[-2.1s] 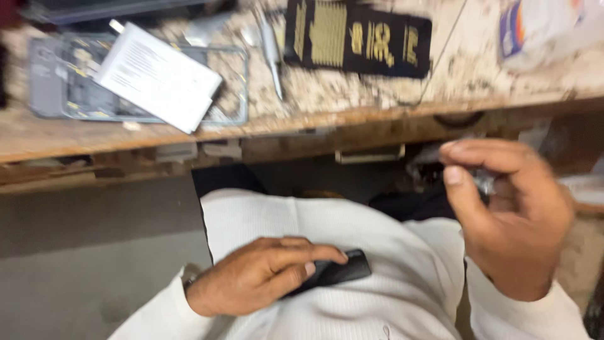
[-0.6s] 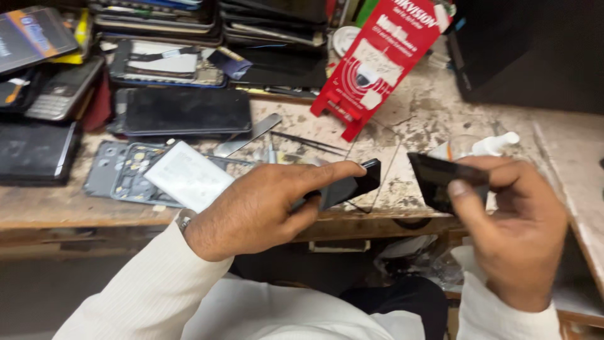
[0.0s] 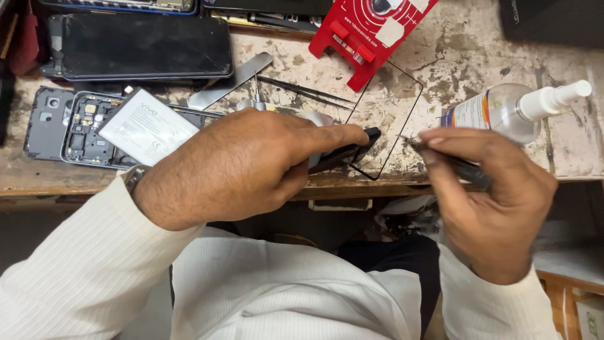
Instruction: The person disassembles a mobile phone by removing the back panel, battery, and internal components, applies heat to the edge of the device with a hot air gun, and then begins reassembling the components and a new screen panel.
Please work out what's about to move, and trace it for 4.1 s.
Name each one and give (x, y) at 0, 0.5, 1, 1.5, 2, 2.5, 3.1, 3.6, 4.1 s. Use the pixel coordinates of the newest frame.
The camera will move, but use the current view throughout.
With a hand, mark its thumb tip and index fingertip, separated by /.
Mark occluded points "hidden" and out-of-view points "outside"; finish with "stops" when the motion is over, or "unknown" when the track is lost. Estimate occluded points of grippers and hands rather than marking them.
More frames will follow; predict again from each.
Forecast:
black card with gold lettering: (453, 164) (407, 170) (399, 172) (408, 174) (396, 174) (394, 174) (401, 173) (415, 164) (410, 173)
left hand: (306, 174)/(366, 129) (306, 171)/(362, 129) (311, 173)/(364, 130) (321, 177)/(367, 132) stops
right hand: (427, 150)/(435, 142) (406, 161)/(406, 145) (405, 173)/(400, 148) (407, 188)/(395, 153) (401, 192)/(388, 152) (402, 190)/(389, 149) (415, 183)/(398, 150) (417, 164)/(413, 142) (414, 171)/(410, 145)

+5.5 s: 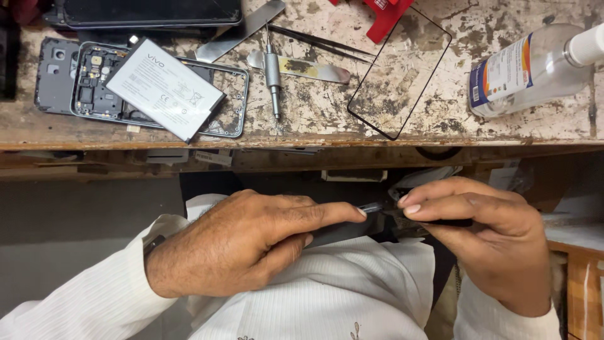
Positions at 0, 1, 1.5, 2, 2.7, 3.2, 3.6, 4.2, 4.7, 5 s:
black phone screen panel: (330, 232) (332, 230) (338, 232) (343, 231) (347, 225) (344, 230) (372, 235) (333, 177) (333, 246) (325, 239)
black card with gold lettering: (439, 220) (423, 235) (408, 235) (404, 240) (404, 229) (396, 236) (408, 235) (382, 261) (413, 256) (390, 221)
left hand: (303, 243)/(359, 210) (316, 243)/(361, 199) (317, 250)/(359, 197) (319, 253)/(359, 197) (314, 256)/(354, 196) (315, 256)/(355, 194) (329, 276)/(376, 228) (323, 195)/(279, 104) (237, 212)/(304, 218) (316, 209)/(362, 202)
right hand: (421, 225)/(417, 211) (416, 223)/(418, 204) (400, 240)/(394, 210) (414, 243)/(400, 206) (408, 221)/(401, 200) (408, 236)/(393, 207) (433, 237)/(413, 202) (395, 223)/(385, 204) (395, 225)/(391, 214) (375, 209)/(367, 198)

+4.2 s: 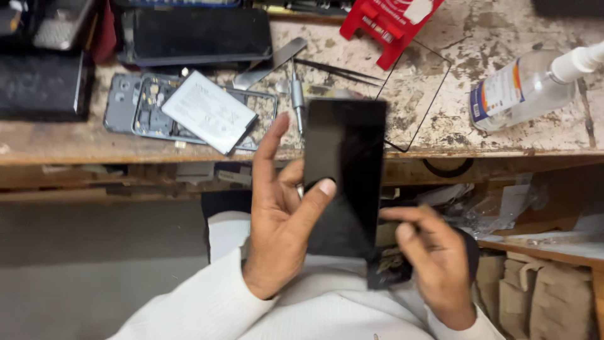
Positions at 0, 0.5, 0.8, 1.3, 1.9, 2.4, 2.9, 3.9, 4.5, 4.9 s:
black phone screen panel: (343, 178) (343, 243) (336, 236) (308, 224) (305, 219) (318, 223) (315, 225) (319, 193) (325, 217) (309, 262)
black card with gold lettering: (389, 260) (407, 245) (398, 212) (406, 104) (376, 123) stops
left hand: (335, 192)/(297, 118) (262, 207)/(317, 218) (329, 207)/(368, 206) (305, 191)/(348, 201) (313, 196)/(346, 178) (321, 198)/(349, 181) (328, 207)/(351, 180) (328, 190)/(354, 154) (328, 211)/(354, 184) (306, 231)/(335, 236)
right hand: (399, 227)/(389, 211) (398, 223)/(394, 213) (380, 207)/(373, 198) (409, 55)/(426, 30) (346, 166)/(355, 150) (375, 147)/(373, 132) (351, 170)/(358, 160) (376, 131)/(369, 131) (385, 156)/(373, 160) (353, 199)/(337, 200)

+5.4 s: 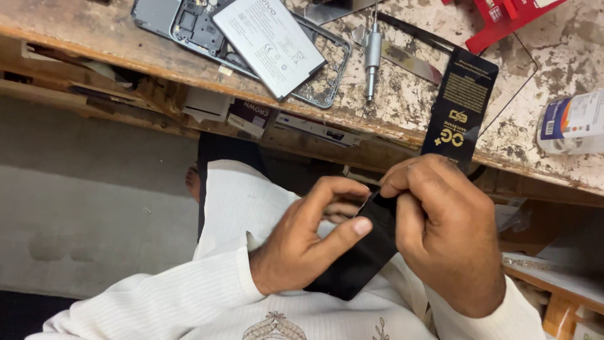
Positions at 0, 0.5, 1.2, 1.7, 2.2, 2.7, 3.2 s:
black phone screen panel: (359, 250) (364, 250) (367, 243) (363, 247) (373, 234) (376, 231) (419, 210)
left hand: (360, 225)/(369, 201) (367, 228)/(370, 196) (366, 222)/(367, 191) (371, 190)/(412, 199) (373, 200)/(409, 211) (374, 197)/(415, 211) (438, 165)/(472, 160)
right hand: (410, 194)/(394, 187) (409, 196)/(393, 190) (422, 198)/(397, 189) (416, 207)/(401, 198) (418, 208)/(407, 207) (421, 214)/(403, 205) (472, 182)/(477, 177)

